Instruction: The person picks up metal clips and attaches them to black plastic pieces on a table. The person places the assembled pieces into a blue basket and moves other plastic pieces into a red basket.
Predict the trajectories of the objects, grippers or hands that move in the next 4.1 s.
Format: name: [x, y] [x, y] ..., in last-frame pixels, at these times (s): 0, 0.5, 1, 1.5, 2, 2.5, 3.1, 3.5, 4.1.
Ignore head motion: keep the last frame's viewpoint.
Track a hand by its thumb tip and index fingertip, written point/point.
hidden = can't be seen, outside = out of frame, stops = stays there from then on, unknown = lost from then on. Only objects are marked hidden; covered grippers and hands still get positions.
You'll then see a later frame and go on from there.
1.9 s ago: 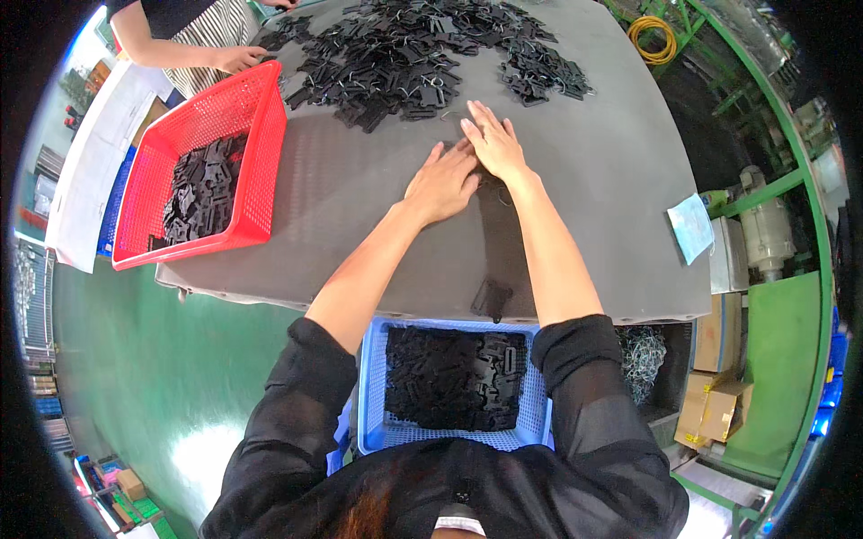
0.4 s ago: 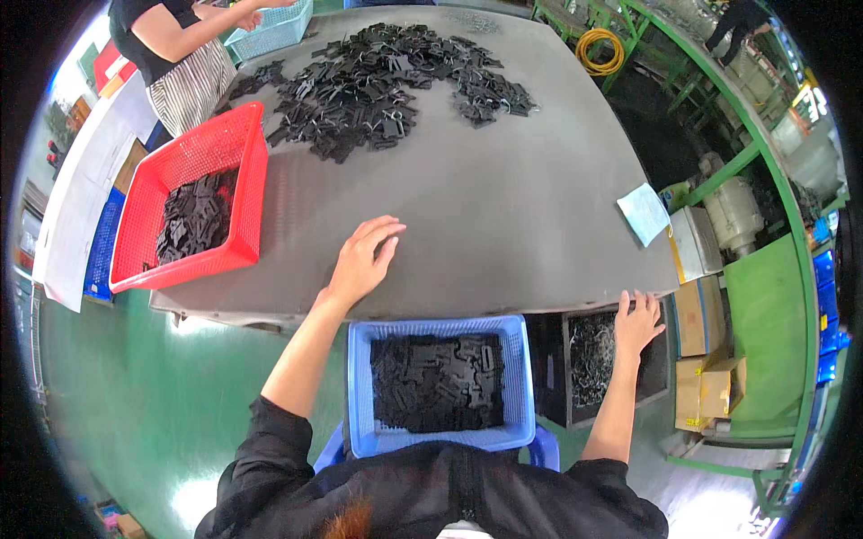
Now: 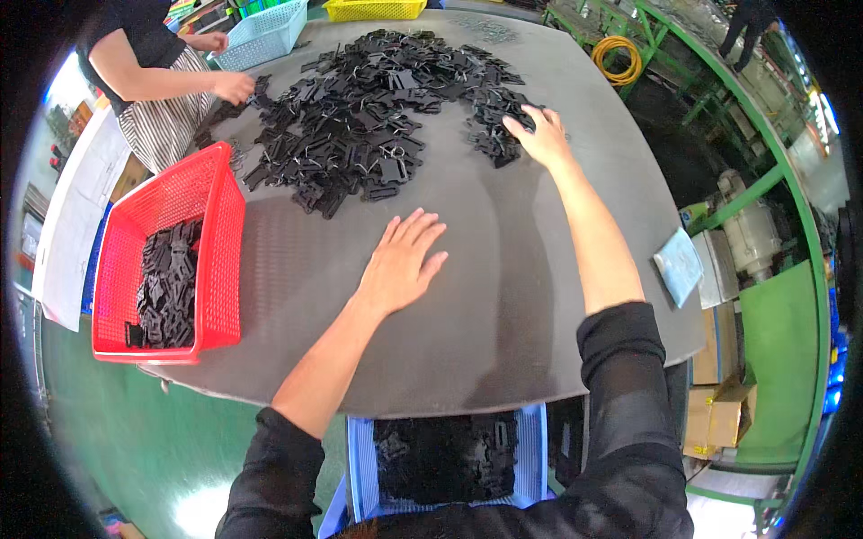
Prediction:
bunch of black plastic buckles: [502, 131] [503, 134] [444, 265] [455, 313] stops
left hand: [438, 257]/[438, 226] [443, 264]/[441, 229] [369, 218]/[369, 202] [368, 316]/[370, 296] [459, 335]/[459, 312] [435, 279]/[445, 268] [461, 254]/[454, 241] [420, 242]/[424, 229] [458, 298]/[446, 295]
right hand: [503, 127]/[524, 110] [463, 112]/[486, 93] [418, 263]/[420, 222] [445, 262]/[438, 242] [476, 244]/[477, 242] [542, 235]/[538, 237] [538, 272]/[539, 264] [508, 260]/[509, 238] [503, 306]/[498, 284]

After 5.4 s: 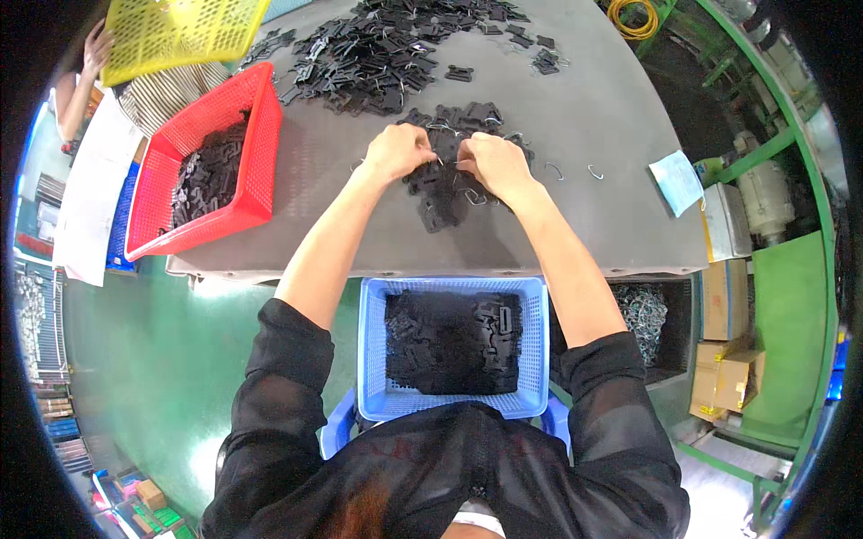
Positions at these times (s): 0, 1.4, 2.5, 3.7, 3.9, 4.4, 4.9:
left hand: [434, 150]/[421, 145] [491, 136]/[484, 130] [455, 126]/[449, 123] [456, 195]/[457, 190] [460, 199]/[462, 193] [454, 192]/[453, 193] [437, 191]/[432, 200]
right hand: [464, 162]/[468, 158] [559, 150]/[562, 141] [541, 154]/[539, 145] [473, 198]/[483, 184] [480, 198]/[483, 179] [485, 198]/[490, 183] [484, 211]/[489, 202]

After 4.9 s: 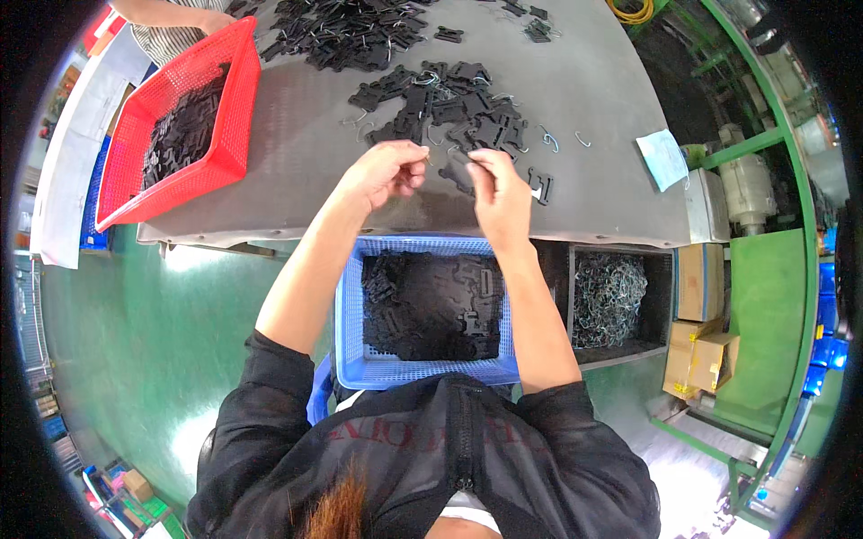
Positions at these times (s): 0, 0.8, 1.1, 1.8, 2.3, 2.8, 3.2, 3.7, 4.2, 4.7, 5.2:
handful of black plastic buckles: hidden hidden hidden [523, 116] [541, 120] [535, 127] [464, 211] hidden hidden hidden hidden
left hand: [421, 146]/[415, 155] [456, 154]/[465, 141] [436, 148]/[443, 129] [468, 127]/[466, 109] [459, 116]/[469, 96] [502, 130]/[508, 132] [427, 126]/[430, 129] [436, 120]/[439, 113] [476, 128]/[477, 99] [483, 133]/[478, 100] [435, 143]/[440, 120]
right hand: [470, 167]/[476, 157] [525, 130]/[527, 120] [475, 158]/[485, 146] [512, 118]/[531, 111] [548, 121]/[552, 123] [534, 135]/[533, 116] [497, 196]/[500, 175] [430, 247]/[436, 219] [500, 100]/[498, 93] [512, 155]/[519, 135] [471, 142]/[480, 116]

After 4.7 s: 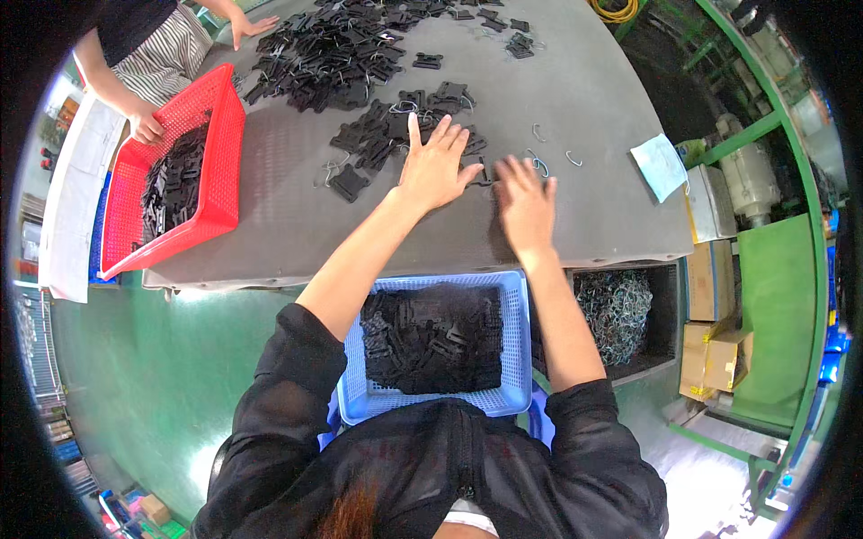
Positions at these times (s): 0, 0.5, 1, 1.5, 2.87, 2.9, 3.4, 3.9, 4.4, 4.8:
left hand: [474, 163]/[466, 130] [425, 179]/[429, 154] [438, 161]/[429, 131] [400, 145]/[409, 117] [374, 166]/[374, 147] [380, 166]/[380, 147] [401, 176]/[395, 151] [376, 163]/[381, 146] [367, 198]/[357, 176] [318, 171]/[316, 163]
right hand: [505, 184]/[511, 162] [461, 175]/[469, 147] [459, 236]/[453, 216] [456, 137]/[471, 115] [434, 148]/[436, 143] [438, 146]/[441, 143] [460, 143]/[460, 140] [426, 169]/[431, 138] [455, 285]/[454, 258] [384, 200]/[380, 164]

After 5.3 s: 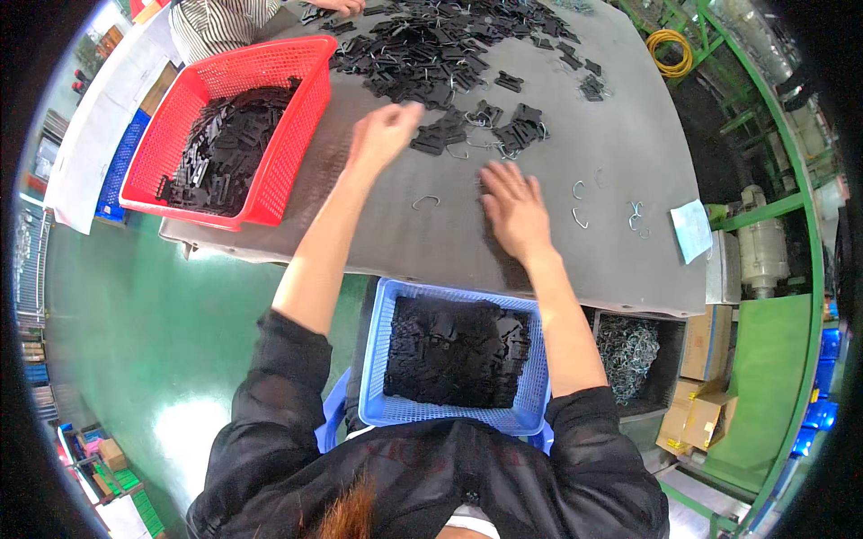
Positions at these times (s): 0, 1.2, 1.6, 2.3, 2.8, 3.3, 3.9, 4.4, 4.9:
black plastic buckle: [484, 115] [484, 115] [484, 115] [482, 127] [505, 158] [522, 194] [513, 197] stops
black plastic buckle: hidden hidden hidden hidden hidden hidden [470, 114] [462, 118] [453, 130]
bunch of metal hooks: hidden [555, 178] [574, 173] [581, 191] stops
left hand: [415, 115]/[410, 115] [396, 148]/[389, 129] [450, 203]/[459, 172] [441, 173]/[446, 150] [486, 248]/[497, 230] [515, 208]/[518, 195] [484, 166]/[492, 156] [475, 168]/[482, 151] [478, 157]/[453, 121]
right hand: [486, 198]/[486, 172] [417, 204]/[411, 176] [554, 188]/[557, 170] [478, 126]/[477, 123] [506, 137]/[508, 133] [548, 156]/[552, 155] [535, 166]/[539, 162] [466, 126]/[459, 114] [473, 134]/[474, 132]

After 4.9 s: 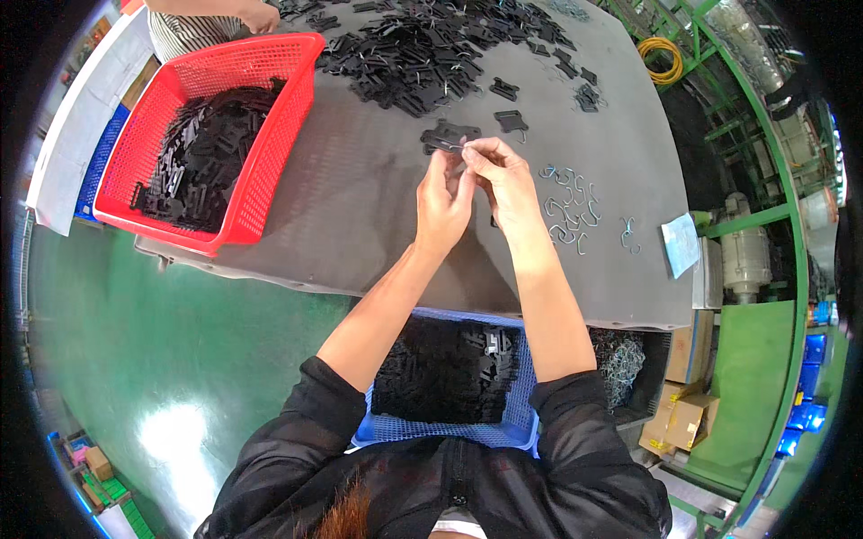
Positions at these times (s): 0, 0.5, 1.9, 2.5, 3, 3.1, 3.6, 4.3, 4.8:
black plastic buckle: [452, 148] [456, 147] [404, 180] [404, 180] [404, 180] [404, 180] hidden hidden hidden
black plastic buckle: [447, 141] [447, 141] [447, 141] [447, 141] [436, 139] [433, 139] [438, 141] [466, 197] [472, 286]
black plastic buckle: [511, 121] [511, 121] [511, 121] [511, 121] [504, 122] [499, 128] [474, 162] [481, 179] [481, 269]
bunch of metal hooks: [570, 206] [570, 206] [570, 206] [570, 206] [602, 227] [598, 226] stops
left hand: [472, 173]/[446, 132] [445, 166]/[430, 131] [370, 145]/[374, 131] [440, 130]/[451, 114] [516, 134]/[516, 108] [507, 161]/[514, 135] [417, 155]/[424, 132] [458, 198]/[465, 169] [452, 298]/[459, 274]
right hand: [468, 149]/[469, 146] [487, 151]/[490, 146] [444, 206]/[454, 172] [507, 168]/[520, 148] [582, 189]/[593, 172] [571, 188]/[584, 170] [507, 185]/[513, 180] [474, 196]/[492, 168] [468, 312]/[470, 282]

